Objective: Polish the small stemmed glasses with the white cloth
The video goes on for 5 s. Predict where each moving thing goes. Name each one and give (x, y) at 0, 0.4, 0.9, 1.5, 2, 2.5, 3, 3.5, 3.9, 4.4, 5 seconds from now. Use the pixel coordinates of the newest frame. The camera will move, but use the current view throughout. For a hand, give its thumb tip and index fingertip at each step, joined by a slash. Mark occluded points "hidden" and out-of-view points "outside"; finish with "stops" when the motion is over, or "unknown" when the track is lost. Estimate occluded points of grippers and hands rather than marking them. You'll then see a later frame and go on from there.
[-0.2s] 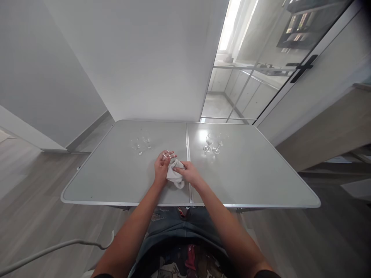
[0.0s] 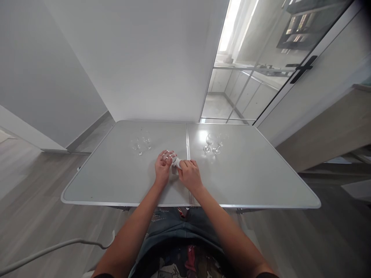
white cloth: (177, 164) (181, 175) (183, 173) (182, 173) (176, 166) (177, 168) (187, 157) (186, 159) (186, 160) (183, 162) (184, 167)
left hand: (171, 157)/(167, 151) (169, 158)/(170, 152) (170, 158)/(171, 152) (170, 158)/(169, 152) (170, 157)/(167, 150) (169, 158)/(168, 151) (180, 163)/(175, 154) (175, 160)/(169, 158) (177, 161)/(172, 160) stops
right hand: (177, 167)/(179, 169) (178, 166)/(176, 170) (179, 167)/(178, 170) (177, 167)/(178, 171) (175, 166)/(177, 169) (182, 157)/(179, 160) (194, 152)/(185, 153) (187, 157)/(189, 155) (186, 160)/(186, 156) (182, 163)/(181, 159) (184, 167)/(183, 161)

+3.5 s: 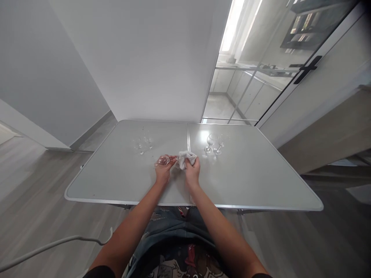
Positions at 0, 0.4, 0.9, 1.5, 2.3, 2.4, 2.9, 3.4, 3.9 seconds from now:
white cloth: (187, 159) (187, 160) (184, 162) (185, 167) (182, 171) (187, 165) (185, 164) (183, 165) (185, 167)
right hand: (188, 158)/(190, 155) (187, 160)/(187, 156) (183, 163)/(182, 160) (185, 167)/(184, 162) (183, 169)/(181, 165) (186, 167)/(184, 161) (186, 166)/(180, 158) (184, 161)/(182, 164) (186, 165)/(186, 169)

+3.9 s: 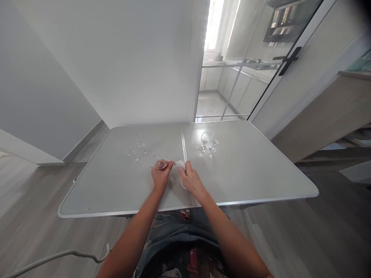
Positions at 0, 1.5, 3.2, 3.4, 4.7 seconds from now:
white cloth: (181, 169) hidden (230, 172) (229, 176) (187, 167)
small stemmed glass: (163, 165) (237, 149) (223, 143) stops
small stemmed glass: (133, 153) (133, 153) (133, 153) (133, 153) (174, 160)
right hand: (181, 167)/(181, 171) (231, 150)/(230, 152) (229, 161)/(227, 162) (235, 166)/(230, 166) (195, 156)/(190, 158)

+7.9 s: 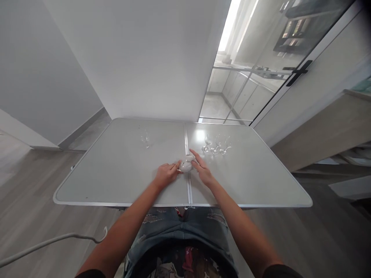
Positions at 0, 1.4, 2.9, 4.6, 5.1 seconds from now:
white cloth: (187, 164) (185, 166) (184, 164) (201, 156) (187, 158)
right hand: (192, 161)/(190, 151) (188, 165)/(185, 156) (189, 163)/(184, 156) (202, 155)/(198, 149) (198, 157)/(192, 157)

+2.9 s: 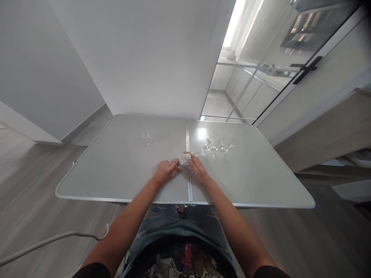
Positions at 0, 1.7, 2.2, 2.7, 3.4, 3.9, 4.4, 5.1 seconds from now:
white cloth: (185, 161) (202, 153) (187, 155) (178, 156) (183, 160) (175, 155) (184, 160) (172, 154)
small stemmed glass: (183, 163) (183, 158) (185, 165) (181, 164) (179, 156) (179, 160) (179, 155) (182, 159)
left hand: (180, 168)/(179, 161) (178, 164)/(178, 157) (183, 171)/(183, 166) (180, 170)/(176, 172) (174, 161)/(176, 161) (178, 167)/(177, 167) (175, 160)/(174, 163) (173, 165)/(171, 167)
right hand: (190, 160)/(185, 154) (203, 152)/(199, 146) (200, 154)/(193, 155) (184, 164)/(180, 165) (175, 170)/(175, 160) (178, 159)/(177, 159) (189, 153)/(185, 154) (173, 167)/(167, 160)

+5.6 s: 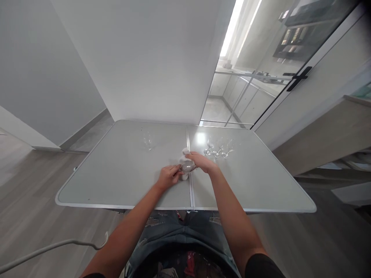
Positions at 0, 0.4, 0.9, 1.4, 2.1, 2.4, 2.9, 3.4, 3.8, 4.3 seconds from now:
white cloth: (180, 162) (183, 164) (183, 158) (183, 162) (179, 161) (177, 160) (180, 160) (179, 173) (184, 169) (176, 175)
small stemmed glass: (186, 166) (179, 160) (180, 161) (184, 165) (180, 159) (179, 157) (180, 154) (173, 159) stops
left hand: (182, 172)/(182, 168) (176, 164)/(177, 165) (177, 165)/(178, 170) (181, 170)/(179, 177) (179, 168)/(176, 176) (175, 167)/(172, 172) (177, 168)/(178, 170) (176, 163)/(174, 153) (172, 162)/(172, 153) (176, 165)/(172, 153)

